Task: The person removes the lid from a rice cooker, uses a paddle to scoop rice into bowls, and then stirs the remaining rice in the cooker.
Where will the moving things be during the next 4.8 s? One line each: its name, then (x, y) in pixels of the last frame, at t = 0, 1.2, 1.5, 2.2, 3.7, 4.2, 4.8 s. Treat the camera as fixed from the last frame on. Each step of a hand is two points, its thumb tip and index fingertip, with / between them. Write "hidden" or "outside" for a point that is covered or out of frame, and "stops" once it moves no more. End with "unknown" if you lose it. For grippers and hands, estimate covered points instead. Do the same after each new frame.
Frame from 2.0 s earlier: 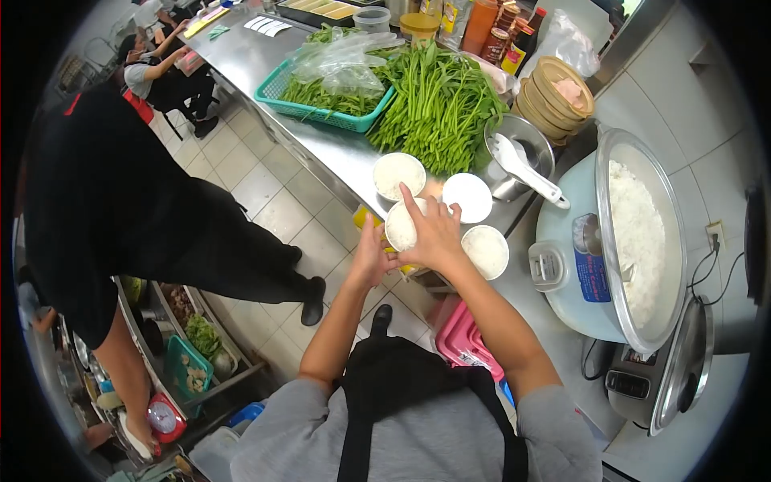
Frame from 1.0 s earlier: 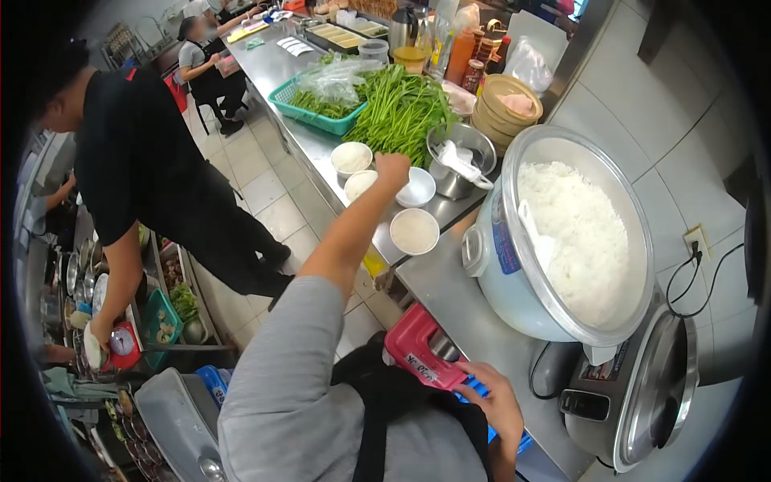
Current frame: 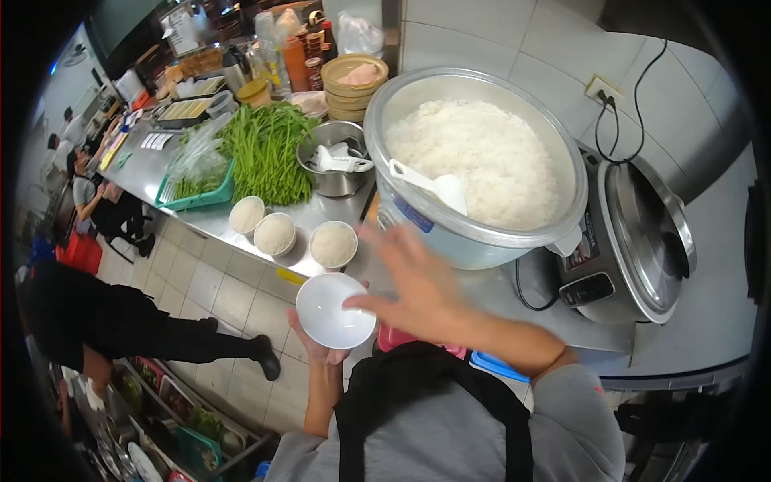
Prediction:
white rice bowl: (336, 311) (304, 331) (324, 323) (337, 235) (451, 111) (421, 118) (470, 125)
white plastic rice paddle: (434, 186) (419, 128) (416, 118) (498, 176) (489, 132) (522, 205) (484, 127)
left hand: (282, 310)/(333, 274) (264, 327)/(295, 303) (273, 315)/(314, 287) (273, 222)/(323, 195) (419, 67)/(450, 83) (388, 83)/(422, 90) (447, 95)/(471, 105)
right hand: (355, 294)/(367, 231) (467, 145)/(471, 147) (433, 113)/(438, 113) (529, 165)/(522, 168) (527, 131)/(519, 129) (535, 200)/(533, 203) (522, 176)/(505, 144)

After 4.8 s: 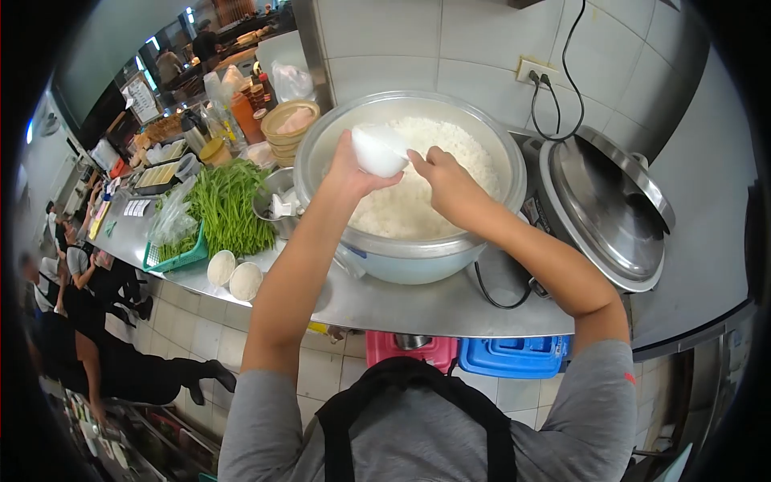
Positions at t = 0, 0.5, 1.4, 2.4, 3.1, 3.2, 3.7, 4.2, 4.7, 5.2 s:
white rice bowl: (379, 149) (354, 145) (320, 157) (348, 149) (351, 154) (362, 149) (370, 156) (365, 143) (362, 161) (358, 174)
white plastic rice paddle: (395, 147) (396, 119) (419, 155) (429, 147) (436, 135) (411, 111) (384, 147) (386, 123) (373, 148) (370, 167)
left hand: (351, 128)/(379, 129) (322, 127)/(349, 123) (284, 138)/(319, 126) (313, 128)/(344, 124) (319, 131)/(353, 127) (330, 127)/(365, 124) (342, 130)/(376, 132) (337, 121)/(361, 107) (331, 131)/(370, 135) (318, 137)/(363, 143)
right hand: (436, 184)/(413, 159) (444, 149)/(421, 129) (444, 160)/(437, 160) (474, 151)/(458, 142) (479, 146)/(470, 140) (459, 153)/(443, 133) (431, 178)/(419, 154) (428, 185)/(428, 145) (443, 181)/(417, 158) (446, 168)/(400, 160)

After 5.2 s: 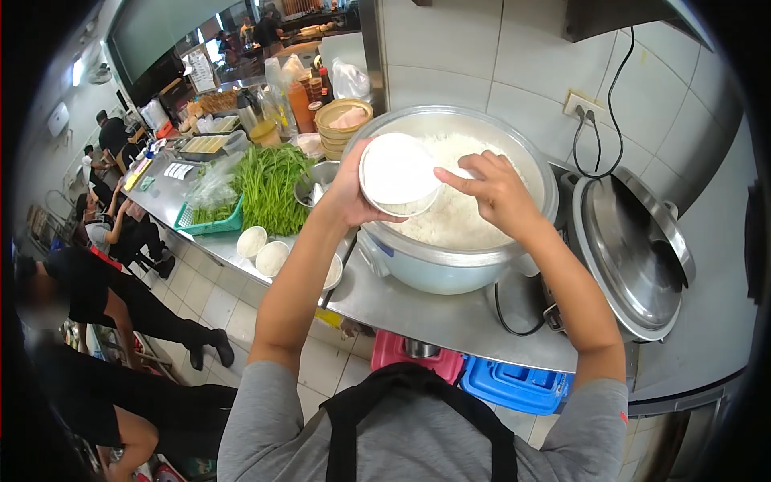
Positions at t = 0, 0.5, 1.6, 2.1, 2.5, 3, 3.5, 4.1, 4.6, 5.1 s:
white rice bowl: (400, 176) (360, 189) (215, 257) (173, 225) (163, 206) (177, 188) stops
white rice bowl: (252, 242) (252, 242) (252, 242) (252, 242) (252, 242) (252, 242) (252, 242) (254, 240) (170, 192) (173, 201)
white rice bowl: (333, 271) (333, 271) (333, 271) (333, 271) (333, 271) (333, 271) (333, 271) (324, 266) (196, 138) (193, 181)
white plastic rice paddle: (412, 172) (377, 178) hidden (321, 193) stops
left hand: (368, 134)/(408, 148) (317, 166)/(365, 159) (180, 257)/(198, 238) (152, 222)/(164, 206) (151, 210)/(163, 205) (147, 220)/(150, 220) (220, 243)/(238, 211) (247, 255)/(248, 215) (165, 205)/(160, 181) (176, 206)/(162, 193)
right hand: (481, 184)/(439, 168) (431, 232)/(405, 198) (239, 202)/(246, 170) (169, 233)/(145, 198) (161, 212)/(150, 188) (164, 191)/(159, 171) (255, 234)/(271, 187) (297, 270)/(309, 225) (179, 151)/(185, 123) (188, 188)/(188, 165)

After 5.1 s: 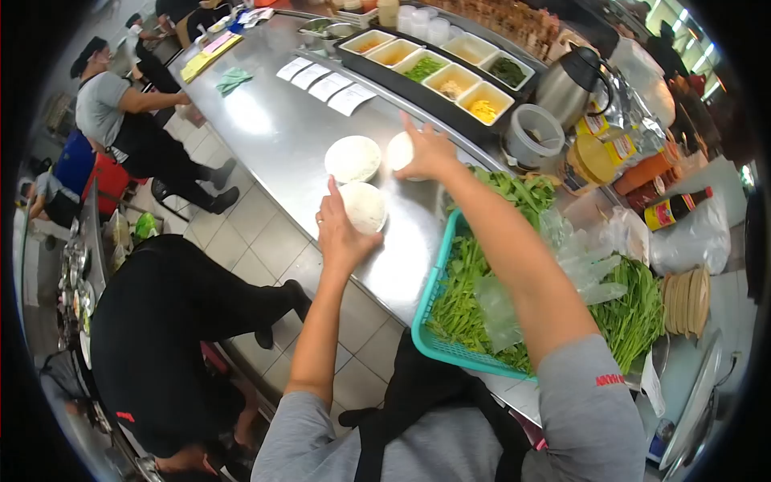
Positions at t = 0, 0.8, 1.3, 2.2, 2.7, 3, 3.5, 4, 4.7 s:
white rice bowl: (581, 426) (584, 425) (632, 407) (420, 214) stops
white slotted rice paddle: hidden hidden hidden hidden hidden (669, 406) (660, 386) (692, 400) (720, 366)
left hand: (375, 234)/(328, 180) (608, 302)/(605, 250) (389, 284)/(335, 272) (365, 213)/(308, 208) (391, 308)/(391, 316) (596, 449)/(600, 449) (561, 446)/(570, 439) (583, 448)/(597, 438) (645, 448)/(661, 426)
right hand: (401, 180)/(406, 113) (568, 444)/(615, 413) (625, 436)/(670, 376) unknown

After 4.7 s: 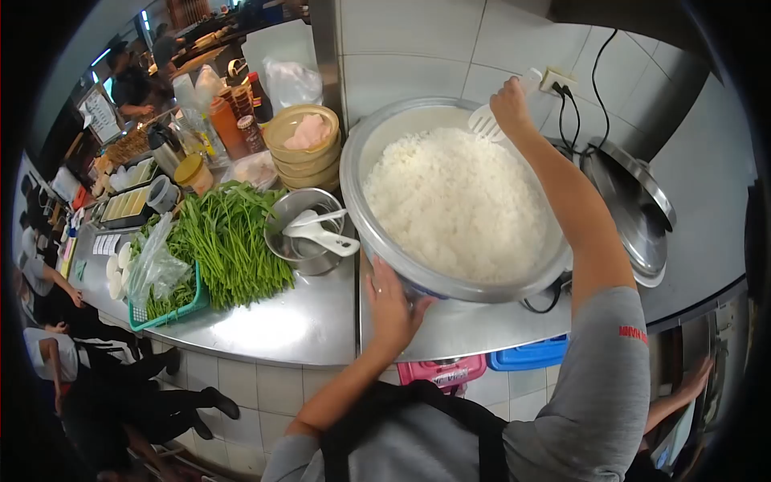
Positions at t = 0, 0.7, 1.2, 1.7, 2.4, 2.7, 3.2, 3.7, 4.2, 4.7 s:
white slotted rice paddle: (501, 111) (524, 183) (474, 115) (497, 163) (453, 129) (508, 124) (524, 124) (525, 139) (487, 117) (481, 97)
right hand: (499, 107)/(502, 106) (498, 194)/(509, 190) (454, 130)/(466, 129) (477, 186)/(490, 179) (439, 156)/(453, 149) (486, 159)/(499, 152) (505, 144)/(514, 141) (496, 160)/(512, 155) (469, 137)/(479, 133) (470, 119)/(479, 116)

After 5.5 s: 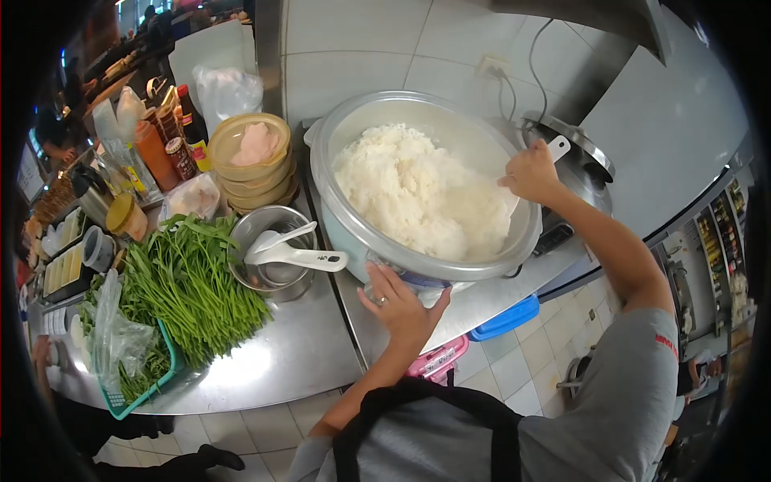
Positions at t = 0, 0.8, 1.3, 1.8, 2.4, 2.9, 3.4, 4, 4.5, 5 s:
white slotted rice paddle: (528, 172) (491, 138) (526, 203) (494, 163) (456, 75) (458, 118) (458, 105) (471, 133) (426, 100) (483, 141)
left hand: (446, 291)/(379, 267) (440, 294)/(374, 260) (442, 292)/(371, 262) (439, 292)/(371, 260) (442, 290)/(376, 262) (441, 292)/(379, 261) (444, 290)/(371, 263) (444, 291)/(372, 264) (463, 290)/(400, 271) (448, 299)/(404, 273)
right hand: (502, 182)/(517, 177) (475, 147)/(485, 145) (504, 210)/(518, 209) (465, 167)/(483, 153) (449, 80)/(451, 82) (447, 125)/(452, 126) (451, 112)/(452, 118) (449, 151)/(462, 145) (432, 103)/(433, 102) (483, 155)/(486, 155)

